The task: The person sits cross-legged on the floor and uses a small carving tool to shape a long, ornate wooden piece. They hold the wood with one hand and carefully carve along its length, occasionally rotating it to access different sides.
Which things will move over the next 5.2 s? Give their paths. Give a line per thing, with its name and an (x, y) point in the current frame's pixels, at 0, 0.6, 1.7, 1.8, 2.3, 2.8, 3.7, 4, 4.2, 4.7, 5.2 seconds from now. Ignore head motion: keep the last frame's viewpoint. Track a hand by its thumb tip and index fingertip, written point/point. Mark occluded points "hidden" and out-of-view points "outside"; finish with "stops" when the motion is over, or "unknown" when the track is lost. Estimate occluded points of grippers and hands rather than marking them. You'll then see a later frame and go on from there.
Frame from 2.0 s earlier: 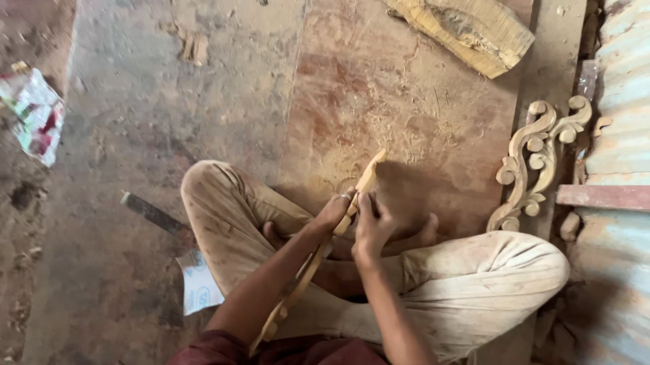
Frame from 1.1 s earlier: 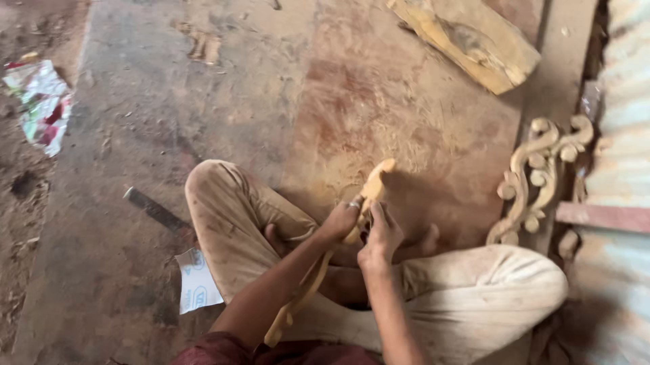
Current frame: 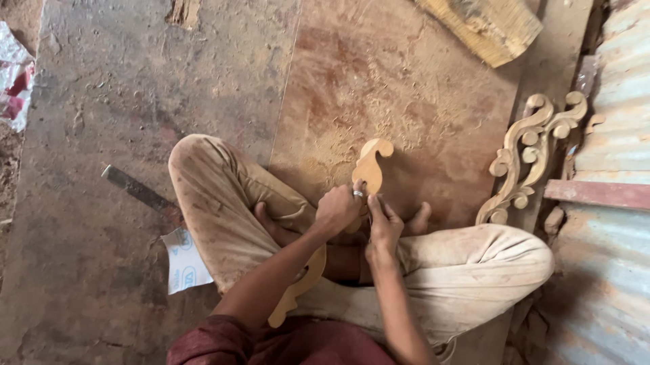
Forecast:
long carved wooden scroll piece: (315, 266) (308, 259) (306, 260) (306, 259) (302, 253) (303, 253) (307, 259) (311, 259) (311, 258) (308, 256) (282, 237)
small dark folded sandpaper: (381, 195) (387, 191) (376, 192) (370, 197) (378, 179) (380, 195) (380, 169) (380, 165) (363, 198) (387, 197) (384, 212)
left hand: (360, 183)/(349, 204) (352, 175)/(357, 197) (350, 181)/(360, 195) (351, 180)/(360, 198) (351, 180)/(357, 196) (350, 177)/(356, 198) (356, 185)/(362, 199) (357, 180)/(364, 196) (355, 175)/(366, 190) (356, 174)/(367, 190) (361, 185)/(363, 201)
right hand: (372, 203)/(371, 198) (376, 182)/(380, 177) (362, 184)/(369, 189) (357, 187)/(368, 194) (363, 181)/(369, 178) (380, 186)/(380, 182) (381, 168)/(376, 172) (384, 170)/(377, 175) (376, 180)/(372, 185) (378, 187)/(381, 194) (381, 207)/(383, 205)

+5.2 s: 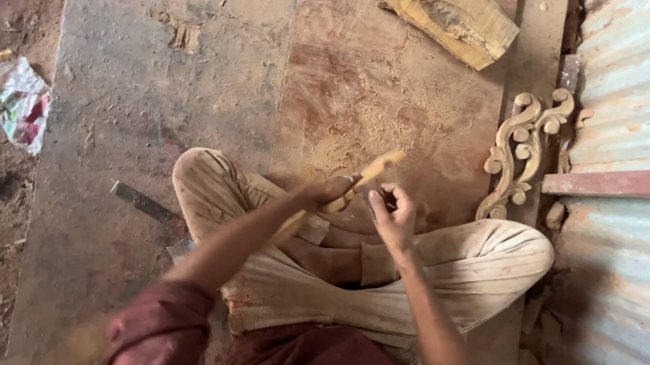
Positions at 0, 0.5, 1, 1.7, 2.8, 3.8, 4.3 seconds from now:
long carved wooden scroll piece: (279, 233) (195, 221) (198, 209) (197, 197) (200, 199) (198, 193) (210, 165)
small dark folded sandpaper: (375, 199) (342, 208) (355, 194) (364, 170) (362, 167) (349, 185) (338, 172)
left hand: (354, 178)/(357, 194) (323, 188)/(319, 180) (305, 188)/(320, 174) (323, 181)/(322, 173) (316, 176)/(315, 171) (319, 173)/(320, 169) (316, 173)/(311, 167)
right hand: (372, 194)/(374, 192) (340, 194)/(339, 200) (358, 189)/(360, 186) (363, 168)/(364, 170) (347, 160)/(351, 169) (345, 189)/(348, 185) (327, 177)/(335, 147)

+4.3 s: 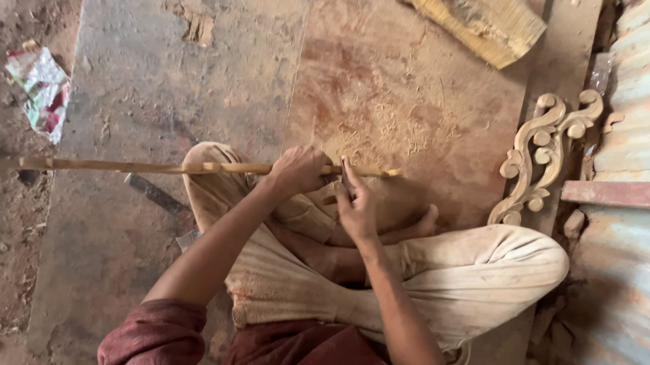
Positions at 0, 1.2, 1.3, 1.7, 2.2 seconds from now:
small dark folded sandpaper: (346, 180) (373, 172) hidden hidden hidden
left hand: (326, 180)/(320, 174) (336, 174)/(319, 168) (337, 176)/(321, 169) (335, 167)/(324, 166) (334, 175)/(327, 170)
right hand: (335, 186)/(344, 156) (366, 189)/(375, 154) (350, 182)/(355, 148) (341, 182)/(341, 145) (337, 183)/(339, 150)

